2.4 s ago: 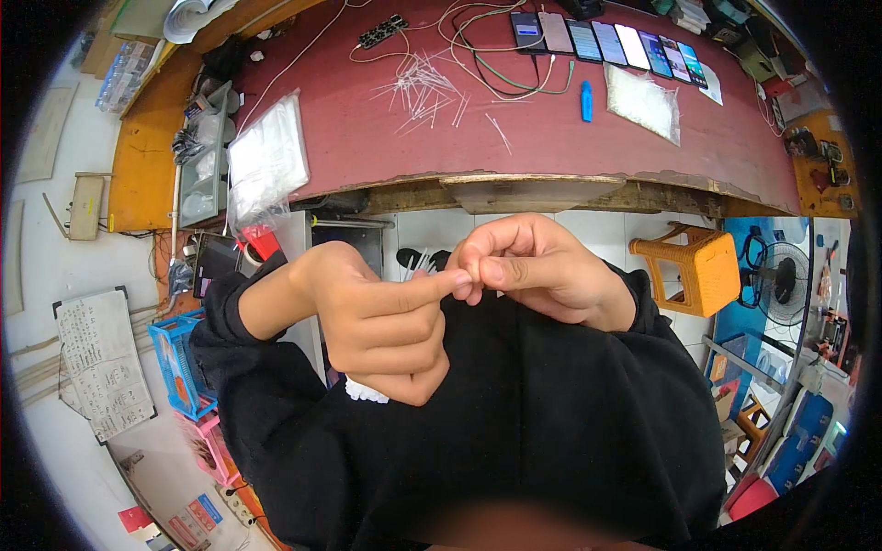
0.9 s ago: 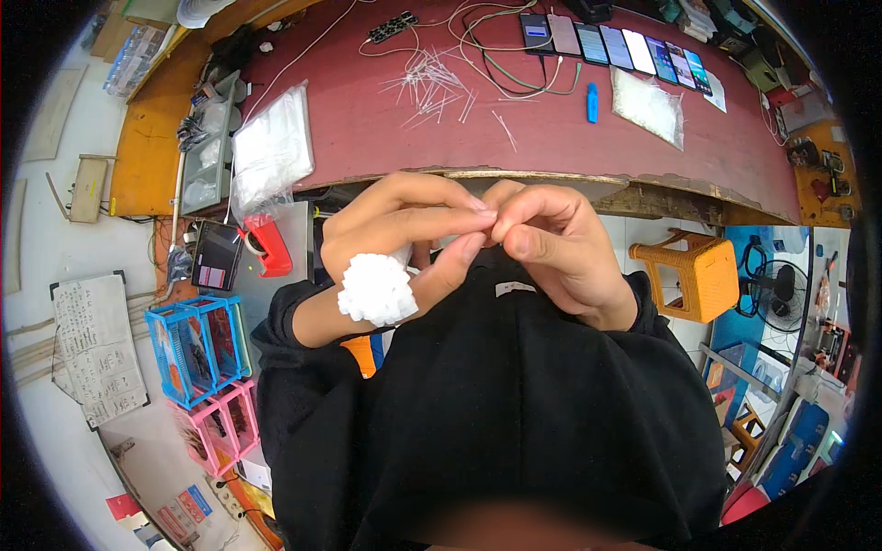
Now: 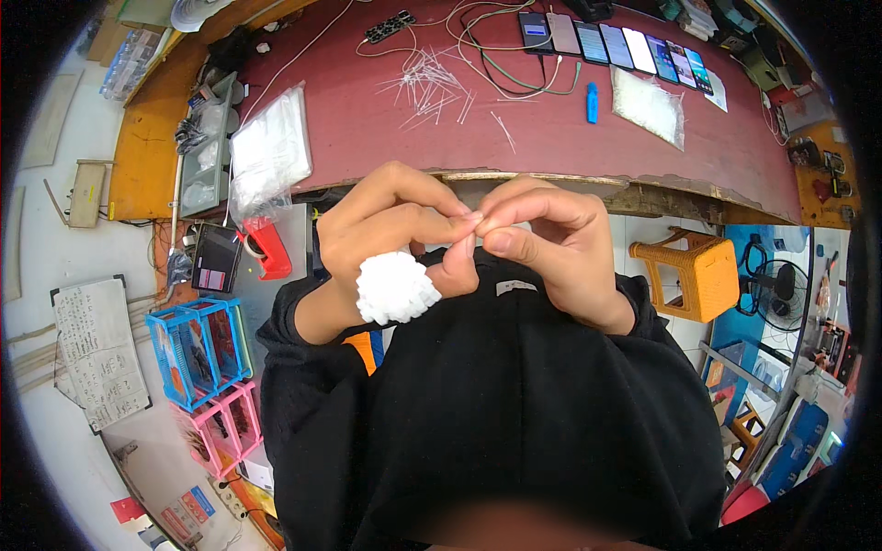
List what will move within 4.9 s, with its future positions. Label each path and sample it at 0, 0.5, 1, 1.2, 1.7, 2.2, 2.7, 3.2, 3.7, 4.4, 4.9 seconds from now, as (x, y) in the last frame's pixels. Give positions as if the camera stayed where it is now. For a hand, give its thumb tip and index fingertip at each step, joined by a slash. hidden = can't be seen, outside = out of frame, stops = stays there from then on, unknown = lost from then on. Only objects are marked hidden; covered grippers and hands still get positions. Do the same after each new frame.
thick bundle of white zip ties: (395, 285) (436, 309) (434, 324) (411, 320) (349, 281) (338, 287) (343, 284) (345, 275) (371, 286) (403, 320) (361, 264)
left hand: (463, 231)/(465, 222) (468, 241)/(461, 233) (461, 257)/(455, 249) (447, 253)/(435, 254) (423, 253)/(430, 223) (417, 269)/(418, 255) (443, 262)/(431, 246) (442, 255)/(436, 242) (464, 258)/(469, 237) (454, 242)/(439, 254) (460, 261)/(473, 244)
right hand: (495, 239)/(486, 225) (488, 246)/(489, 232) (490, 263)/(493, 252) (481, 272)/(482, 262) (498, 251)/(469, 255) (551, 171)/(520, 242) (570, 154)/(534, 240) (547, 256)/(550, 208) (499, 262)/(559, 195) (487, 270)/(553, 247) (508, 257)/(553, 201)

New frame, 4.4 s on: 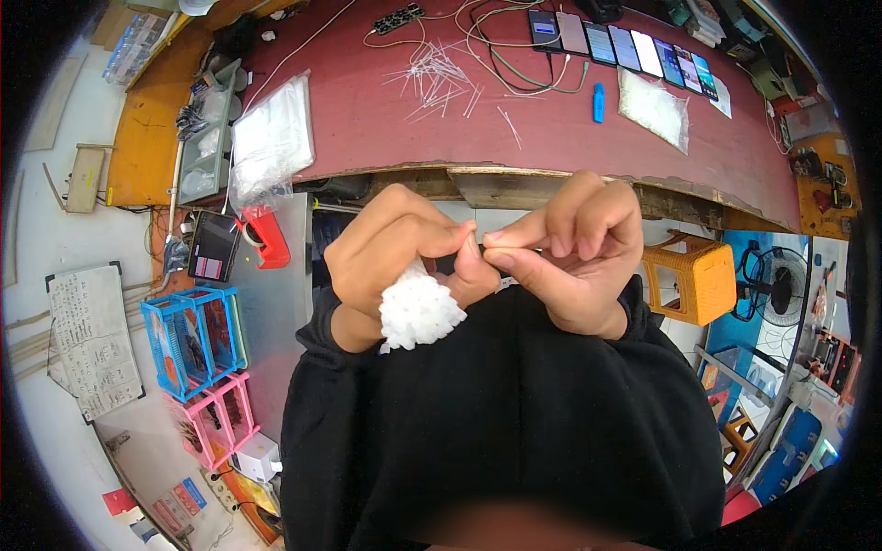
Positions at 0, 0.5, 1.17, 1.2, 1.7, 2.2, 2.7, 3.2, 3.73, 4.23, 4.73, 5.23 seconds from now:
thick bundle of white zip ties: (418, 306) (378, 245) (356, 223) (349, 218) (354, 174) (328, 103) (319, 93) (318, 101) stops
small bunch of white zip ties: hidden hidden hidden hidden hidden hidden (463, 78) (481, 74) (363, 67) (341, 56) (330, 66) (319, 66)
left hand: (471, 229)/(457, 239) (479, 247)/(492, 231) (444, 211)/(459, 209) (427, 206)/(441, 208) (360, 166)/(360, 159) (338, 106)/(317, 95) (336, 99)/(321, 85) (350, 86)/(351, 78) (345, 39)/(363, 37) (318, 41)/(336, 39) (291, 48)/(303, 43) (297, 46)/(315, 47)
right hand: (504, 258)/(571, 237) (527, 245)/(570, 193) (542, 183)/(579, 173) (543, 173)/(579, 167) (462, 131)/(470, 130) (460, 82)/(470, 71) (469, 76)/(471, 74) (485, 72)/(486, 74) (372, 73)/(372, 76) (348, 61)/(348, 64) (339, 73)/(342, 74) (332, 73)/(334, 74)

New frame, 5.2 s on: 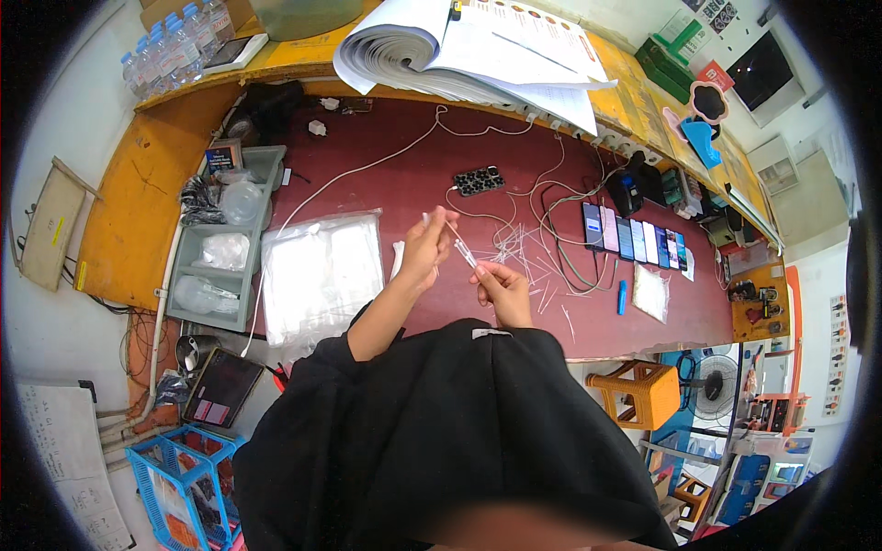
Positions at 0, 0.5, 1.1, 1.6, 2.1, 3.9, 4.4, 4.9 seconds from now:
small bunch of white zip ties: (464, 251) (439, 243) (438, 243) (425, 237) (412, 234) (415, 255) (428, 252) (454, 267)
left hand: (443, 211)/(459, 221) (465, 233)/(476, 232) (461, 228)/(475, 236) (433, 219)/(450, 229) (426, 215)/(444, 220) (427, 231)/(427, 256) (443, 238)/(444, 259) (473, 266)/(480, 274)
right hand: (481, 269)/(475, 265) (491, 261)/(483, 256) (485, 264)/(477, 260) (485, 262)/(478, 256) (482, 264)/(478, 258) (511, 290)/(516, 290) (516, 269)/(515, 267) (492, 255)/(489, 251)

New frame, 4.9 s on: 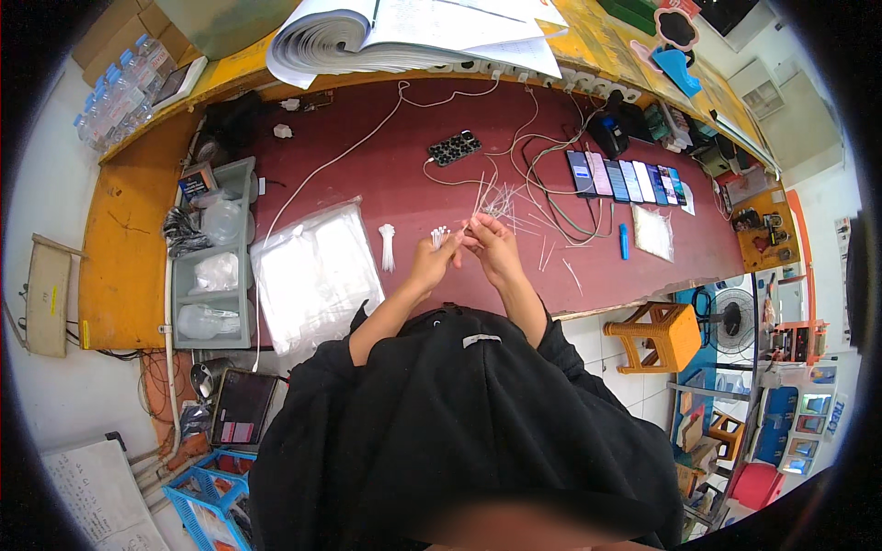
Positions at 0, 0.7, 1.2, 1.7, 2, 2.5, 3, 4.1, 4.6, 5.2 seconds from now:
small bunch of white zip ties: (440, 241) (427, 234) (429, 242) (406, 230) (416, 233) (415, 239) (410, 255) (460, 239) (456, 238) (440, 226)
left hand: (459, 236)/(468, 243) (445, 223)/(458, 231) (459, 235)/(457, 225) (421, 217)/(429, 214) (428, 219)/(441, 223) (428, 230)/(441, 232) (415, 233)/(424, 235) (486, 226)/(491, 227) (477, 224)/(490, 228) (452, 206)/(468, 211)
right hand: (476, 221)/(473, 217) (490, 220)/(483, 217) (477, 226)/(468, 226) (465, 238)/(463, 237) (470, 234)/(476, 229) (455, 251)/(454, 243) (514, 233)/(521, 221) (504, 259)/(502, 263) (504, 244)/(498, 248) (496, 253)/(486, 253)

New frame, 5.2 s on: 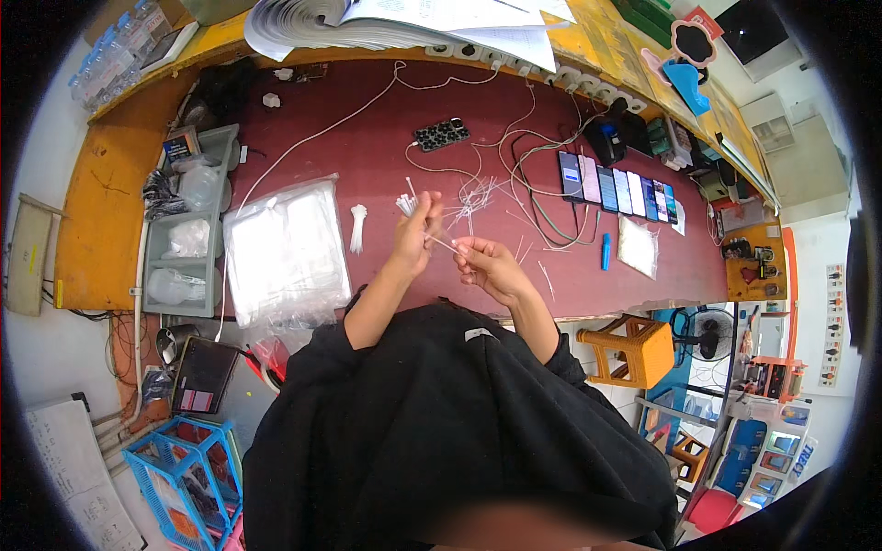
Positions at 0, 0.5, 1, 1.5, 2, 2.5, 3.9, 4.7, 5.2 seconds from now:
small bunch of white zip ties: (409, 214) (431, 227) (424, 221) (430, 238) (385, 227) (384, 229) (419, 217) (426, 220) (400, 214)
left hand: (424, 194)/(441, 201) (469, 231)/(476, 235) (429, 206)/(441, 219) (449, 219)/(442, 246) (393, 209)/(395, 234) (396, 212)/(394, 235) (452, 207)/(456, 206) (457, 211)/(465, 213) (412, 194)/(429, 200)
right hand: (463, 249)/(454, 247) (476, 237)/(476, 233) (478, 252)/(481, 239) (482, 222)/(489, 213) (467, 206)/(479, 210) (470, 226)/(473, 230) (471, 235)/(469, 236) (470, 237)/(466, 237) (476, 234)/(472, 232)

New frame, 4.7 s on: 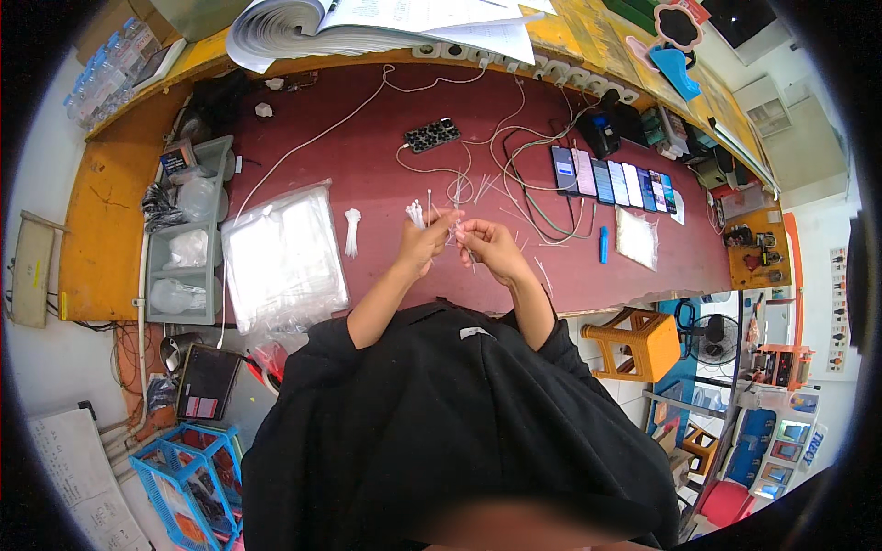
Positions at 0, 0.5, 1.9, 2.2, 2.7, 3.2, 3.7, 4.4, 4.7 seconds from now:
small bunch of white zip ties: (416, 219) (390, 215) (414, 221) (421, 224) (384, 227) (385, 228) (395, 226) (379, 222) (410, 229)
left hand: (445, 209)/(455, 211) (401, 194)/(418, 200) (437, 215)/(438, 231) (439, 211)/(445, 227) (387, 207)/(397, 220) (392, 210)/(402, 222) (405, 210)/(414, 221) (388, 204)/(405, 203) (417, 214)/(433, 223)
right hand: (460, 234)/(456, 235) (467, 230)/(462, 229) (475, 223)/(481, 219) (451, 228)/(463, 223) (466, 246)/(478, 242) (479, 248)/(482, 243) (510, 236)/(509, 233) (456, 251)/(452, 247) (465, 234)/(462, 230)

